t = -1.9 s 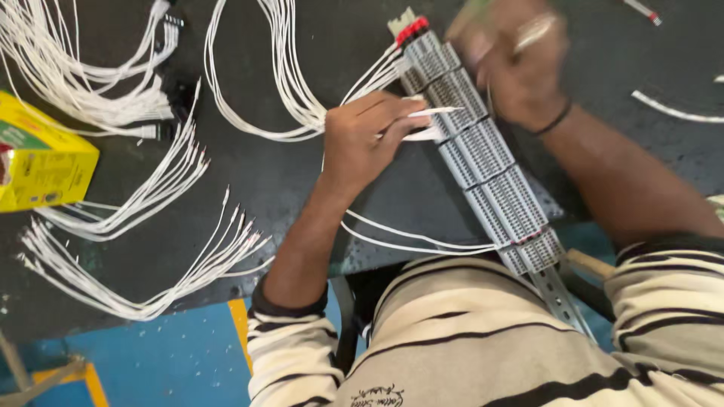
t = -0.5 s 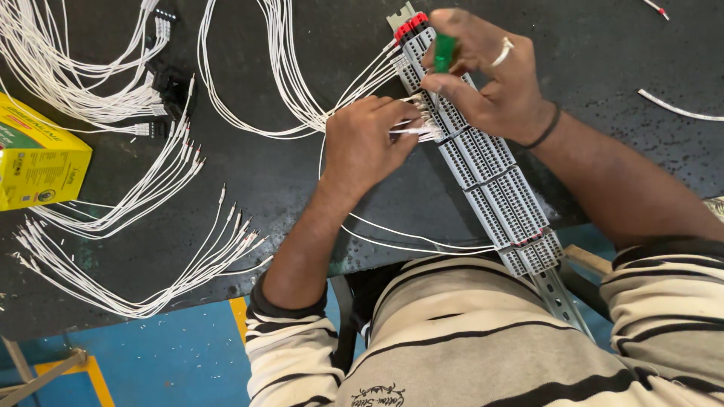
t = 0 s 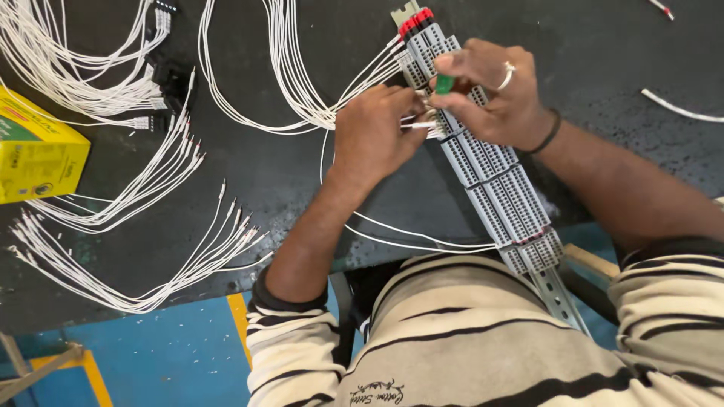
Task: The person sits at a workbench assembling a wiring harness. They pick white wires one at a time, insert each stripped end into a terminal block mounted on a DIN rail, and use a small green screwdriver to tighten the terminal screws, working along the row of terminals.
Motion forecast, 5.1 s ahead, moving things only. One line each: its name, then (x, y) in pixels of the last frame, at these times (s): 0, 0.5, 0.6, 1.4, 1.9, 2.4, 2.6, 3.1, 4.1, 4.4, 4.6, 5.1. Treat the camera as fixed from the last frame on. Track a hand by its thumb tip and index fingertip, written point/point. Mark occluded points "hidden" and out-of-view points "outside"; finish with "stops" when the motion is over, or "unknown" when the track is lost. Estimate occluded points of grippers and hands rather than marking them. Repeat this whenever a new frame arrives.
green screwdriver: (443, 85) (435, 86) (434, 86) (446, 57) (441, 55) (451, 52) (467, 24) (451, 35) (449, 82) (528, 9) (515, 29) (491, 41)
left hand: (425, 126)/(418, 113) (421, 119)/(413, 111) (423, 121)/(410, 116) (417, 102)/(415, 87) (416, 94)/(412, 81) (417, 98)/(412, 89) (415, 112)/(410, 104) (418, 113)/(415, 102) (420, 107)/(411, 103) (446, 153)/(414, 87) (436, 168)/(399, 101) (433, 166)/(398, 103)
right hand: (434, 101)/(440, 64) (430, 101)/(430, 64) (427, 100)/(427, 64) (440, 107)/(439, 82) (439, 88)/(442, 79) (434, 99)/(440, 80) (458, 80)/(448, 54) (449, 57)/outside (452, 83)/(457, 54) (531, 10)/outside (507, 38)/outside (476, 56)/(525, 4)

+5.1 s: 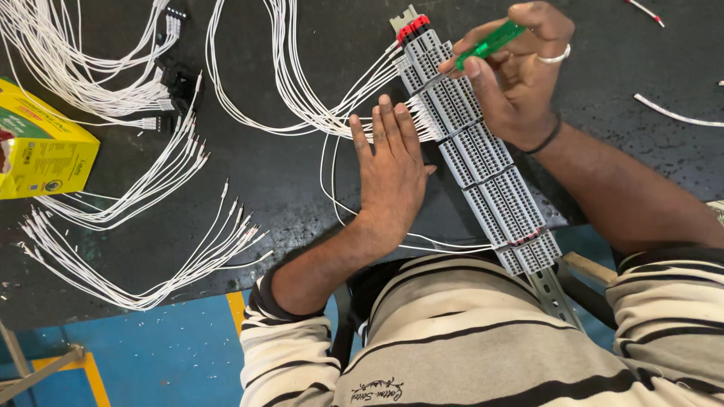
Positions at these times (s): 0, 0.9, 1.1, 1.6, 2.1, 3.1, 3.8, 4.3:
green screwdriver: (484, 47) (485, 51) (490, 46) (487, 52) (490, 51) (486, 60) stops
right hand: (471, 62)/(516, 13) (473, 61)/(518, 14) (476, 60)/(522, 8) (473, 63)/(516, 14) (477, 64)/(516, 15) (471, 73)/(511, 22) (467, 79)/(504, 32) (467, 83)/(503, 34)

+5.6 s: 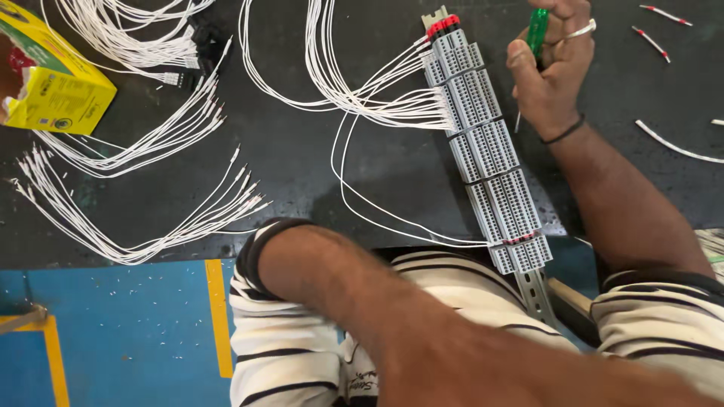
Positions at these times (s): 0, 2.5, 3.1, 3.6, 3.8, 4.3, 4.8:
green screwdriver: (535, 43) (541, 61) stops
white wire harness with black connector: hidden hidden (345, 102) (403, 185) (402, 194) (404, 204) (403, 208)
left hand: outside outside outside (422, 65)/(418, 83) (423, 82)/(421, 98) (418, 76)/(411, 37) (425, 80)/(405, 55)
right hand: (514, 41)/(538, 15) (472, 100)/(494, 18) (577, 33)/(547, 84) (458, 26)/(437, 7) (457, 51)/(440, 21) (457, 59)/(436, 34) (448, 66)/(429, 39)

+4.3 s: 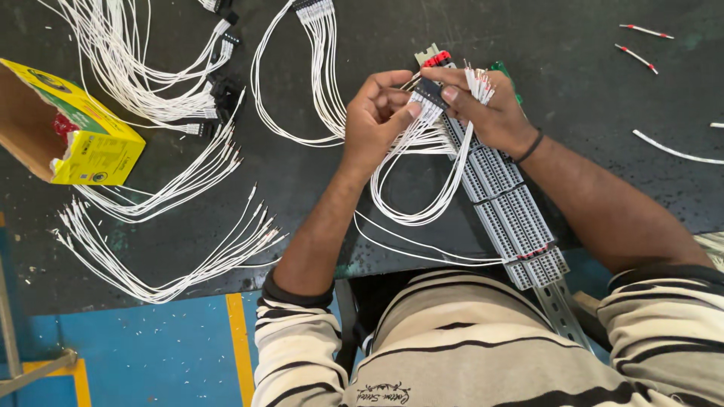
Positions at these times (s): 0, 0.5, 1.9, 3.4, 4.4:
left hand: (415, 107)/(407, 76) (422, 110)/(403, 91) (434, 121)/(412, 84) (422, 114)/(401, 88) (412, 111)/(396, 80)

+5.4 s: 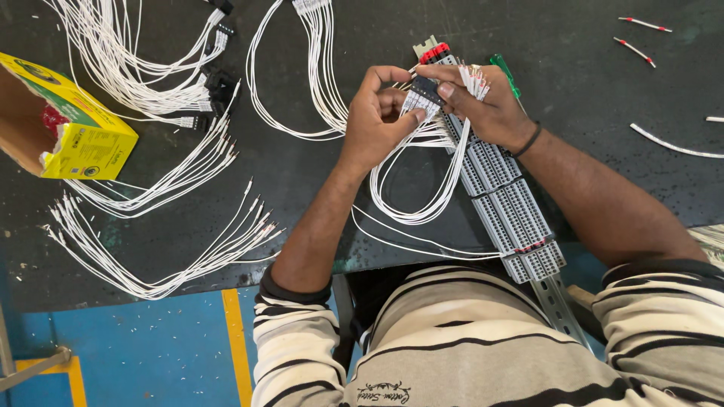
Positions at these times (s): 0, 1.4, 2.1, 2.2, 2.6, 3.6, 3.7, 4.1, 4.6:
green screwdriver: (510, 84) (510, 84) (510, 84) (510, 84) (510, 84) (498, 58) (498, 59) (487, 73) (489, 56)
white wire harness with black connector: (412, 217) (321, 139) (304, 140) (303, 139) (298, 142) (305, 137) stops
grey terminal blocks on DIN rail: (491, 175) (491, 175) (491, 175) (491, 175) (484, 190) stops
left hand: (423, 113)/(407, 77) (442, 139)/(450, 113) (428, 112)/(428, 112) (422, 106)/(434, 107) (425, 113)/(421, 111) (438, 153)/(432, 145) (437, 152)/(432, 144) (437, 149)/(425, 146) (439, 156)/(429, 151)
right hand: (442, 88)/(421, 70) (489, 80)/(474, 9) (465, 70)/(450, 39) (452, 82)/(439, 52) (441, 127)/(427, 109) (489, 77)/(486, 62) (487, 86)/(483, 66) (471, 111)/(477, 54) (463, 124)/(474, 69)

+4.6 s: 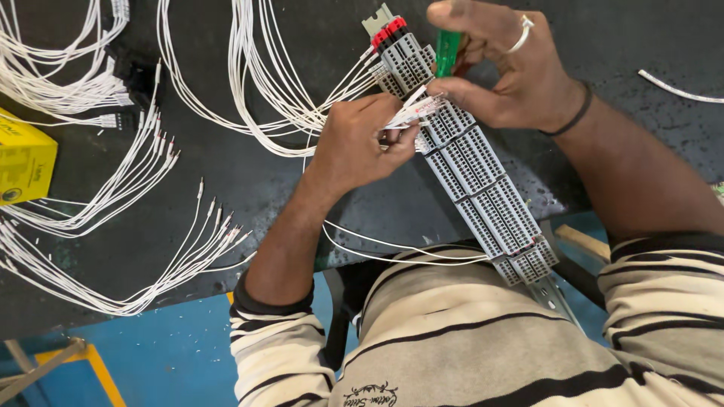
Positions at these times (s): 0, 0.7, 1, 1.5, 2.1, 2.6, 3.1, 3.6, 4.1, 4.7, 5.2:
green screwdriver: (446, 57) (438, 92) (563, 52) (437, 82) (446, 77) (453, 37) (451, 40) (461, 32) (461, 38) (454, 42) (434, 109)
left hand: (413, 128)/(400, 125) (422, 138)/(414, 114) (418, 132)/(411, 114) (417, 110)/(389, 112) (408, 107)/(389, 97) (411, 127)/(390, 126) (412, 124)/(391, 125) (408, 129)/(390, 120) (412, 126)/(391, 118) (422, 117)/(397, 120) (424, 116)/(405, 114)
right hand: (438, 89)/(445, 18) (434, 109)/(438, 92) (456, 85)/(467, 67) (440, 109)/(438, 90) (439, 100)/(436, 84) (454, 63)/outside (449, 70)/(461, 0) (453, 65)/outside (455, 65)/outside (446, 68)/(455, 3) (431, 93)/(439, 50)

